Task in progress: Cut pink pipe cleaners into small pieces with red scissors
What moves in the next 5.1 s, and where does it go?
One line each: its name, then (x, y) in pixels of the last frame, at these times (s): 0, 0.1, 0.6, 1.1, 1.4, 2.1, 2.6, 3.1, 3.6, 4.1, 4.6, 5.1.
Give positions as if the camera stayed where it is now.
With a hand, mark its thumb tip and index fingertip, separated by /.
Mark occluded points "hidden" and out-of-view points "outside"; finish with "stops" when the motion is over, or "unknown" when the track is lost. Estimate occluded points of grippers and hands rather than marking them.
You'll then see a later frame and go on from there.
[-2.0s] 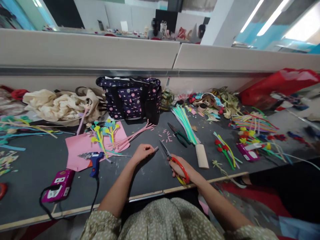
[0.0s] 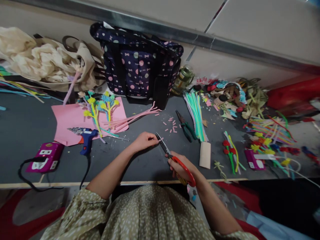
red and yellow handled scissors: (173, 159) (173, 159) (171, 158) (170, 158) (172, 154) (179, 147) stops
short pink pipe cleaner piece: (159, 140) (159, 140) (159, 140) (157, 139) (157, 138) (166, 130) (170, 121) hidden hidden hidden hidden hidden
left hand: (159, 142)/(156, 146) (159, 142)/(156, 146) (158, 141)/(155, 145) (157, 141)/(156, 145) (158, 139)/(155, 143) (164, 132)/(164, 132) (164, 123)/(168, 119) (165, 122)/(171, 116) (162, 122)/(170, 119) (164, 118)/(166, 116) (164, 115)/(164, 116) (164, 117)/(164, 119)
right hand: (169, 160)/(165, 158) (169, 159)/(166, 158) (168, 158)/(165, 158) (166, 156)/(164, 158) (167, 154)/(164, 155) (179, 144)/(174, 143) (184, 144)/(178, 142) (183, 144)/(178, 142) stops

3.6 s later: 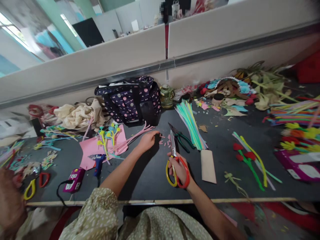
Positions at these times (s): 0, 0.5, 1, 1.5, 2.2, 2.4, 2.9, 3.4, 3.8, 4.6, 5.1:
red and yellow handled scissors: (175, 159) (175, 159) (175, 160) (175, 160) (174, 160) (175, 159) (175, 160) (176, 158) (174, 159) (167, 165) (167, 165)
left hand: (153, 138)/(161, 133) (157, 133)/(159, 131) (156, 131)/(158, 132) (157, 132)/(158, 134) (159, 124)/(159, 122) (163, 118)/(165, 114) (142, 130)/(142, 131) (134, 136)/(136, 137) (136, 139)/(138, 140) (135, 140)/(135, 139) (134, 139)/(135, 141)
right hand: (169, 157)/(168, 155) (169, 157)/(169, 155) (169, 156)/(168, 155) (169, 157)/(168, 155) (169, 157)/(167, 155) (168, 157)/(167, 156) (168, 158)/(167, 156) (166, 160)/(165, 153) (163, 160)/(162, 156) (165, 166)/(161, 157) (149, 135)/(148, 134)

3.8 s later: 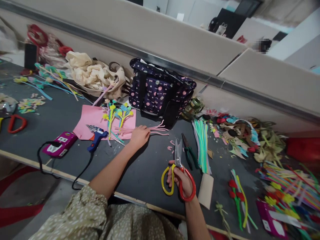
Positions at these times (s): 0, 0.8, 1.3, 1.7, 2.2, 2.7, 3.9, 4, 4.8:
red and yellow handled scissors: (178, 169) (166, 171) stops
long pink pipe cleaner: hidden hidden (140, 132) (144, 131) (150, 130) (150, 129) (137, 138) stops
left hand: (150, 133)/(149, 134) (147, 132)/(147, 131) (146, 131)/(146, 133) (148, 130)/(150, 131) (149, 131)/(152, 132) (152, 131)/(153, 131) (158, 136)/(158, 136) stops
right hand: (175, 168)/(171, 162) (171, 173)/(169, 162) (163, 135)/(160, 133) (169, 133)/(166, 132) (179, 131)/(177, 131) (180, 130)/(178, 132) (166, 135)/(163, 137) (166, 135)/(164, 137) (169, 136)/(168, 138)

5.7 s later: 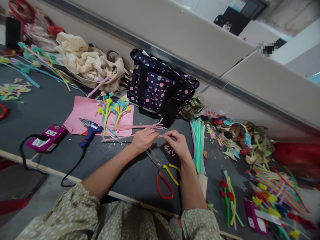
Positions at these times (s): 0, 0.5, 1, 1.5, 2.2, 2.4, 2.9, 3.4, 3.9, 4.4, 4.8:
red and yellow handled scissors: (162, 169) (162, 169) (162, 169) (162, 169) (162, 169) (162, 169) (162, 169) (162, 169) (162, 169) (163, 170) (169, 172)
long pink pipe cleaner: (135, 136) (140, 135) (147, 135) (147, 130) (151, 119) (144, 129) (141, 138) (133, 138) (129, 137) (127, 134) (126, 135)
left hand: (158, 137)/(159, 135) (156, 135)/(157, 135) (159, 136)/(158, 137) (149, 132)/(150, 132) (118, 112)/(113, 105) (131, 120)/(128, 115) (163, 140)/(163, 137) (157, 142)/(158, 140) (154, 136)/(154, 134) (152, 133)/(152, 132) (152, 133)/(151, 132)
right hand: (166, 137)/(165, 137) (172, 135)/(172, 138) (181, 134)/(180, 137) (183, 134)/(181, 137) (188, 132)/(185, 134) (186, 131)/(183, 132) (178, 142)/(175, 143) (170, 143)/(168, 145) (166, 177)/(167, 163) (164, 179)/(166, 165) (171, 178)/(172, 169)

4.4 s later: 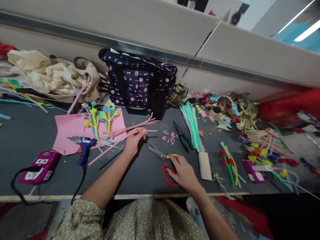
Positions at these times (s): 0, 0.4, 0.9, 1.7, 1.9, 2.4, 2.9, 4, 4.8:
red and yellow handled scissors: (166, 161) (173, 161) (174, 160) (171, 158) stops
long pink pipe cleaner: (122, 139) (121, 140) (125, 142) (130, 145) (131, 144) (130, 144) (134, 145) (134, 142) (133, 141)
left hand: (146, 131)/(145, 130) (145, 131)/(145, 130) (148, 133)/(149, 131) (155, 137)/(155, 137) (156, 138)/(156, 138) (157, 138)/(157, 138) (157, 138)/(157, 139) (154, 135)/(155, 139) (152, 134)/(153, 137)
right hand: (170, 168)/(168, 156) (175, 165)/(174, 157) (173, 166)/(172, 161) (171, 161)/(170, 162) (171, 159)/(171, 163) (170, 159)/(171, 162) (173, 156)/(175, 163) (170, 157)/(168, 155) (171, 158)/(168, 154)

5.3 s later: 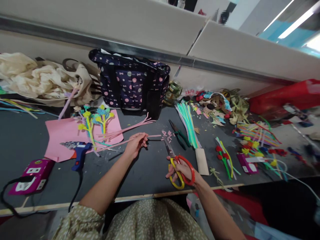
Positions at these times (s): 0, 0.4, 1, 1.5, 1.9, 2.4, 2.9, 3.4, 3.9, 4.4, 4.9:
red and yellow handled scissors: (174, 159) (173, 161) (172, 152) (176, 156) (178, 156) (180, 157) (178, 158) (167, 160) stops
dark green handled pliers: (178, 134) (178, 134) (178, 134) (178, 134) (178, 134) (178, 134) (178, 134) (178, 134) (177, 135) (176, 122) (177, 119)
right hand: (172, 167)/(168, 158) (171, 168)/(167, 160) (171, 157)/(168, 151) (174, 161)/(171, 155) (176, 163)/(173, 155) (179, 162)/(174, 156) (176, 164)/(172, 157) (169, 164)/(168, 153) (177, 139)/(179, 134) (176, 124)/(178, 118) (175, 133)/(170, 131)

